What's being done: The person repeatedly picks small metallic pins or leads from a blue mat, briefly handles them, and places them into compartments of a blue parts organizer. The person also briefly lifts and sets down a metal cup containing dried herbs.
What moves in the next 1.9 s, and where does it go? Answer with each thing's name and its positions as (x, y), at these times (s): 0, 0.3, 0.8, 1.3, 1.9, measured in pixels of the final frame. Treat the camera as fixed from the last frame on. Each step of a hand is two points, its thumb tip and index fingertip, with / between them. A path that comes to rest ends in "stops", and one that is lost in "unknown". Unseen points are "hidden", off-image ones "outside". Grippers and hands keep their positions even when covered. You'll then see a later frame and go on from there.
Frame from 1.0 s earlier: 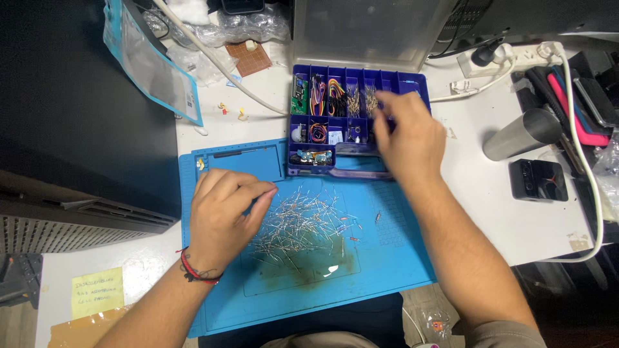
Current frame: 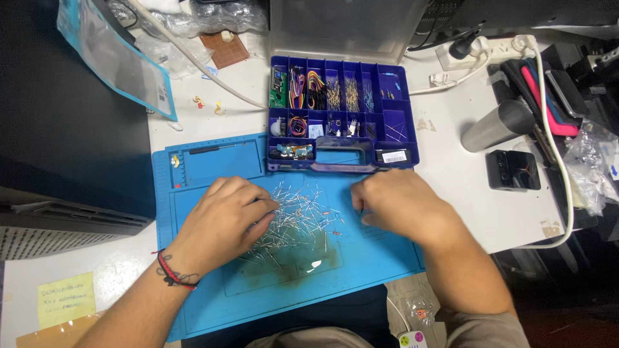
small resistor with wire leads: (362, 210) hidden hidden hidden (392, 91)
right hand: (370, 218)/(365, 209) (369, 214)/(366, 213) (349, 224)/(340, 214) (362, 175)/(359, 163) (398, 86)/(401, 85)

